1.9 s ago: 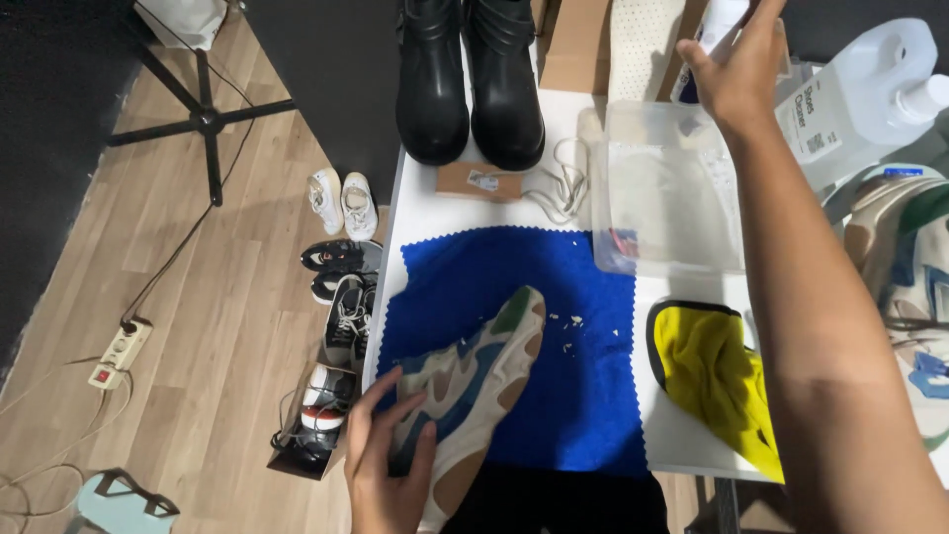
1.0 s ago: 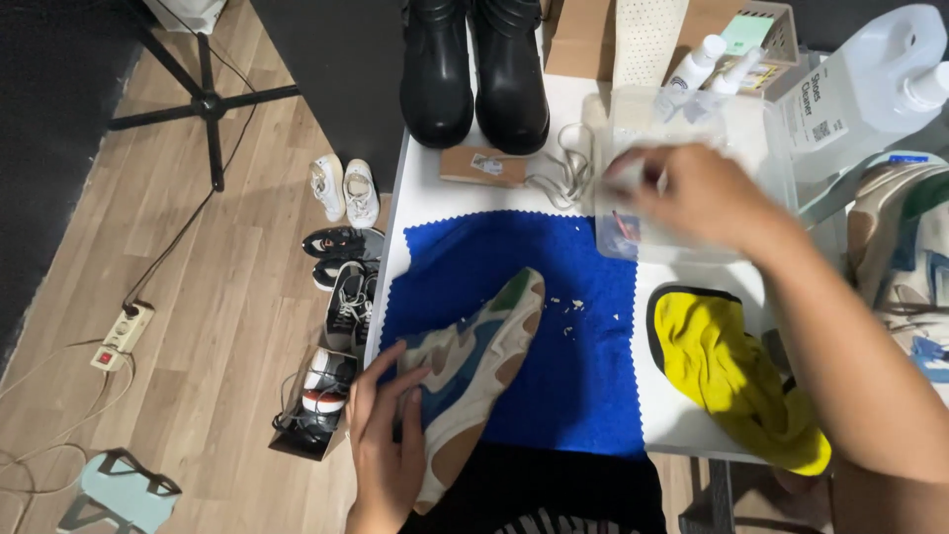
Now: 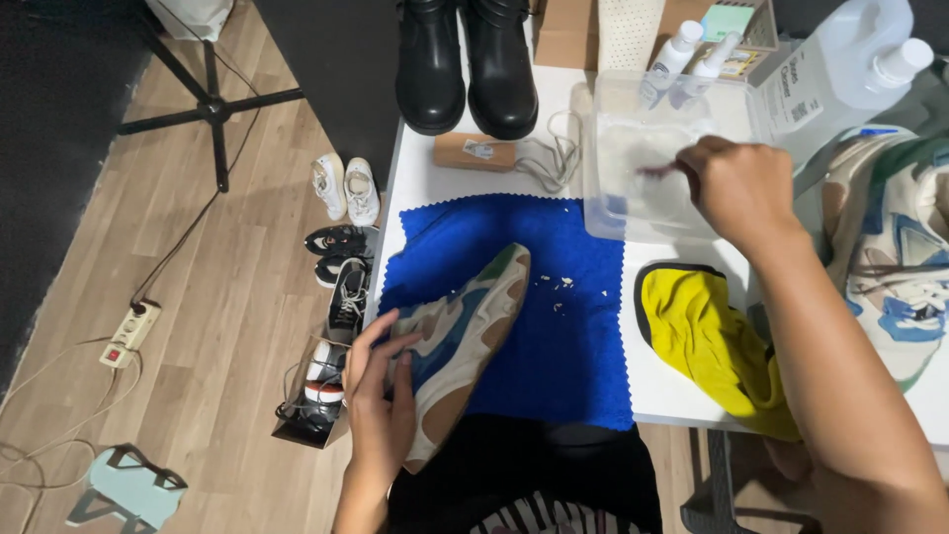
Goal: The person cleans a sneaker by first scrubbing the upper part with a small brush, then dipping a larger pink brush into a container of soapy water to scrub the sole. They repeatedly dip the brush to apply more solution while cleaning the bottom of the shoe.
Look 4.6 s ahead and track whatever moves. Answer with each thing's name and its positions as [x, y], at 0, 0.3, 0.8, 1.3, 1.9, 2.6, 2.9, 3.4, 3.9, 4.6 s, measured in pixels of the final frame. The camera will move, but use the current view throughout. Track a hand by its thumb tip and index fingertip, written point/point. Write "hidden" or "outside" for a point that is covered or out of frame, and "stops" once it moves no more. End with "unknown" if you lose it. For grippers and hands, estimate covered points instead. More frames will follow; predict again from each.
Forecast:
pink scrub brush: [669, 171] [665, 170] [660, 162] [641, 166] [678, 140] [693, 188] [678, 189] [634, 169] [727, 166] [716, 219]
left hand: [400, 355]/[417, 337] [401, 356]/[418, 338] [404, 357]/[420, 339] [402, 356]/[420, 340] [404, 355]/[421, 338] [401, 355]/[420, 339] [402, 353]/[419, 336] [402, 355]/[419, 339] [401, 355]/[420, 337] [425, 352]/[412, 334]
right hand: [696, 163]/[689, 170] [689, 165]/[680, 164] [668, 156]/[671, 160] [644, 164]/[651, 168] [685, 127]/[686, 148] [712, 180]/[715, 189] [721, 193]/[703, 192] [638, 170]/[645, 173] [737, 143]/[755, 167] [745, 245]/[735, 235]

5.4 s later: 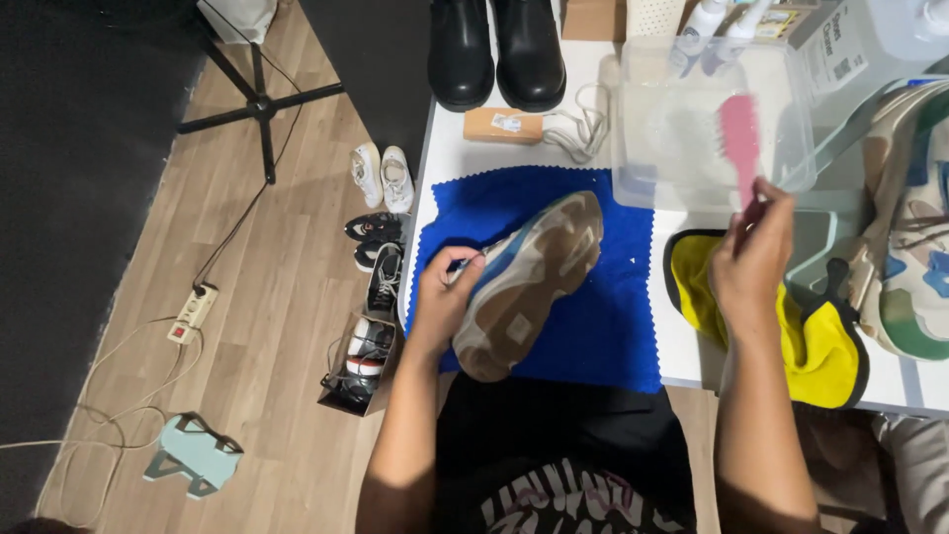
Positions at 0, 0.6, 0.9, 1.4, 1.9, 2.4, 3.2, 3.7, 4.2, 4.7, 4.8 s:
beige, blue and green sneaker: [525, 285] [485, 286] stops
pink scrub brush: [744, 163] [727, 167] [753, 151] [594, 245] [563, 250] [540, 259] [495, 317] [544, 262] [547, 251] [531, 266] [538, 264]
left hand: [479, 260]/[480, 258] [435, 260]/[440, 262] [434, 261]/[438, 266] [437, 259]/[438, 255] [437, 261]/[438, 259] [434, 262]/[438, 260] [432, 266]/[435, 264] [436, 267]/[438, 265] stops
right hand: [745, 224]/[754, 193] [727, 222]/[737, 198] [749, 214]/[765, 186] [609, 289]/[603, 261] [565, 290]/[567, 261] [512, 292]/[504, 276] [462, 381]/[483, 380] [510, 307]/[513, 311] [517, 303]/[514, 290] [502, 324]/[519, 333] [500, 318]/[513, 318]

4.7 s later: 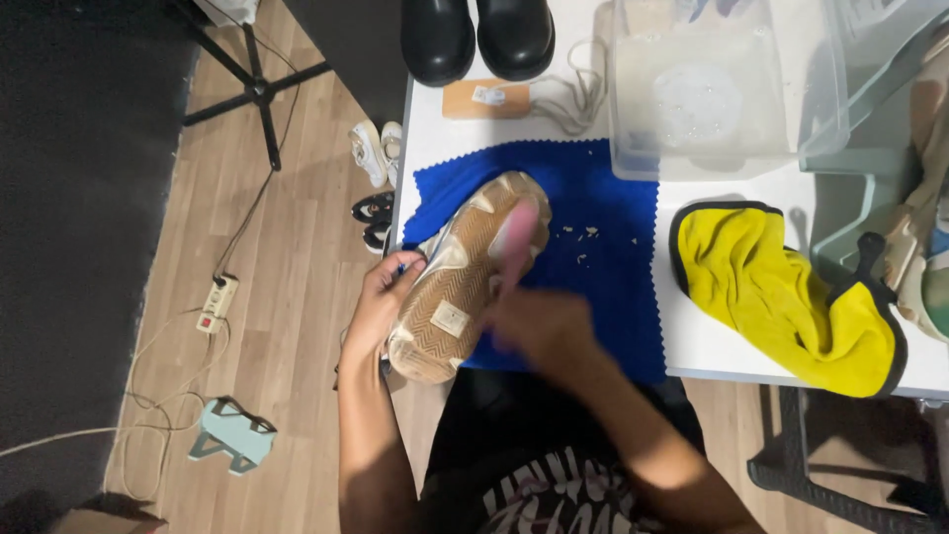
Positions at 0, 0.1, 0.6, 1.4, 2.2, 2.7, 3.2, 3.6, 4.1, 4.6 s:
pink scrub brush: [515, 260] [522, 256] [522, 260] [491, 289] [530, 240] [534, 237] [521, 242] [502, 260] [527, 237] [521, 242]
right hand: [484, 325]/[505, 332] [483, 318]/[498, 316] [507, 300]/[512, 279] [464, 359]/[469, 337] [501, 280]/[501, 261] [508, 287]/[507, 267] [506, 296]/[509, 274] [484, 336]/[479, 320] [507, 310]/[503, 277] [499, 288]/[499, 273]

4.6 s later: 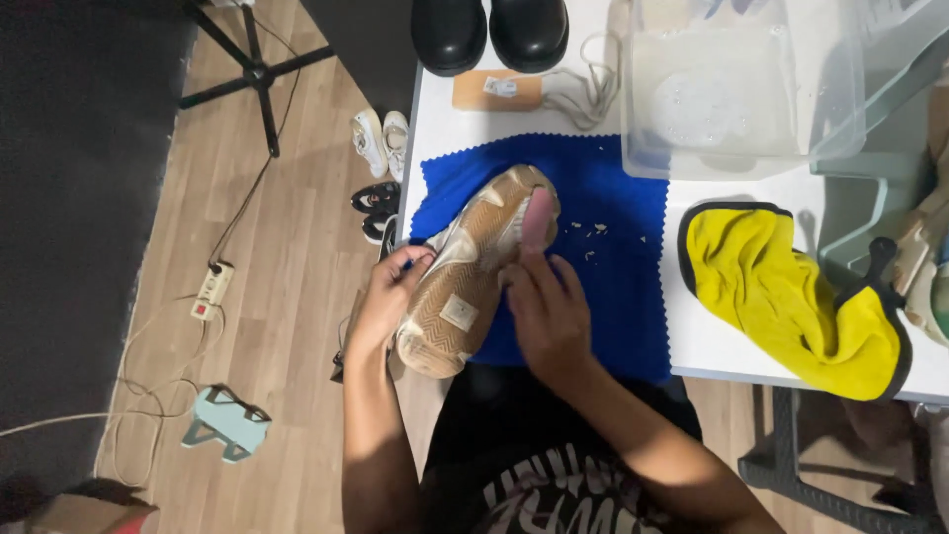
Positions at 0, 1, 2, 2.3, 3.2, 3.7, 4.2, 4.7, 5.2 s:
pink scrub brush: [532, 239] [503, 269] [530, 235] [543, 237] [518, 253] [530, 239] [538, 223] [506, 258] [481, 297]
right hand: [509, 285]/[509, 270] [461, 340]/[467, 322] [503, 274]/[514, 261] [497, 287]/[504, 272] [493, 313]/[500, 298] [515, 293]/[515, 276] [510, 276]/[518, 252] [482, 327]/[490, 306] [450, 374]/[450, 346]

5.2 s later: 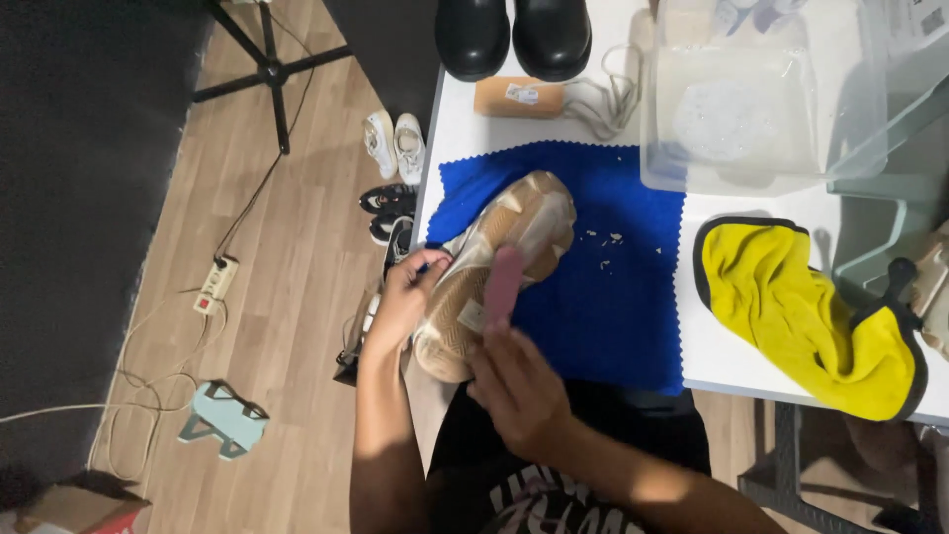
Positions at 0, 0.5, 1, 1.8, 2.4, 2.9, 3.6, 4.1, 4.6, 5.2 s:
pink scrub brush: [500, 301] [536, 244] [529, 271] [509, 295] [517, 276] [556, 231] [523, 262] [552, 242] [516, 290] [529, 262]
right hand: [466, 377]/[467, 349] [509, 295]/[512, 275] [497, 331]/[508, 307] [462, 380]/[473, 360] [472, 351]/[482, 338] [522, 275]/[532, 253] [490, 333]/[498, 314] [528, 295]/[541, 271] [486, 361]/[491, 346] [486, 330]/[499, 317]

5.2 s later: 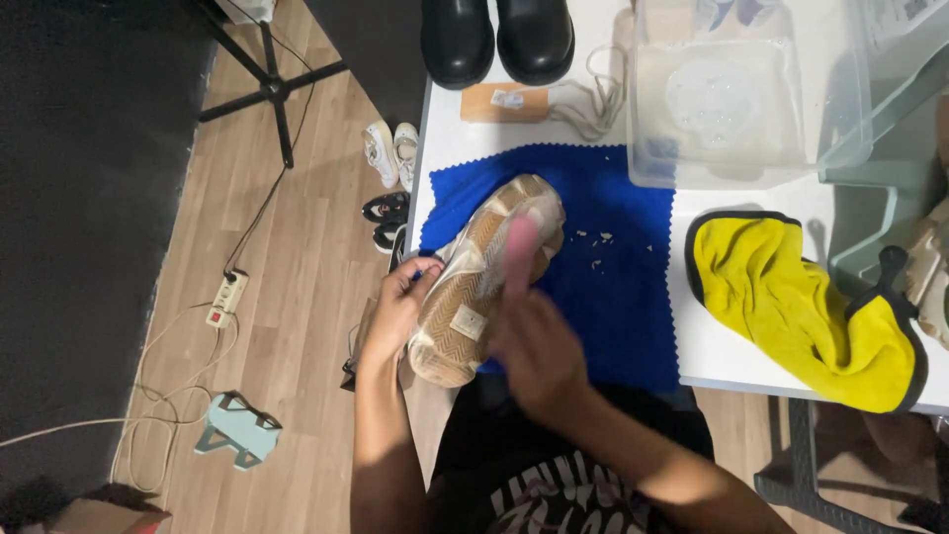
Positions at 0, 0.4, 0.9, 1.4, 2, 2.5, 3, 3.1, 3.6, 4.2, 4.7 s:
pink scrub brush: [517, 267] [543, 232] [529, 250] [520, 263] [490, 308] [505, 288] [523, 274] [489, 323] [548, 242] [550, 236] [518, 276]
right hand: [478, 336]/[490, 323] [519, 286]/[527, 265] [514, 309]/[510, 288] [486, 328]/[487, 311] [460, 394]/[463, 363] [495, 347]/[498, 328] [495, 340]/[501, 312] [456, 407]/[462, 391] [530, 289]/[532, 269] [526, 281]/[529, 262] [503, 332]/[509, 312]

